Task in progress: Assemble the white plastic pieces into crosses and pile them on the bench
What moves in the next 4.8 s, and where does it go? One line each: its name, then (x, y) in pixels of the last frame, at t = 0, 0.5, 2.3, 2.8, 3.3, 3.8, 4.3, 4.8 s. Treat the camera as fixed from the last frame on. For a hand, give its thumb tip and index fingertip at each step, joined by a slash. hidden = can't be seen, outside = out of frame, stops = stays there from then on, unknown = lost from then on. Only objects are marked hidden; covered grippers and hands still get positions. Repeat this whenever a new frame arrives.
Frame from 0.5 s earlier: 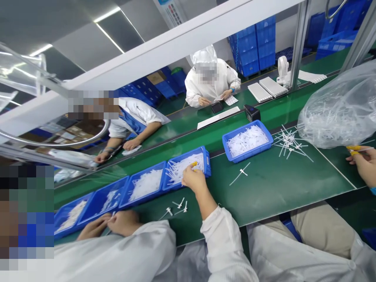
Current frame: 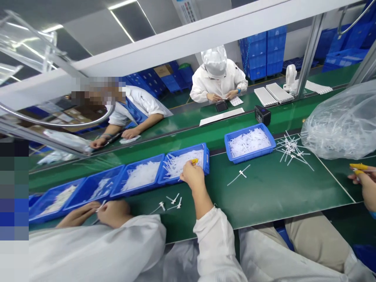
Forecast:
right hand: (358, 170)/(351, 169) (251, 157)/(245, 158) (238, 150)/(234, 146) (237, 150)/(235, 149) (238, 153)/(235, 150) (239, 154)/(236, 152) (233, 170)/(233, 173) (232, 168)/(234, 171)

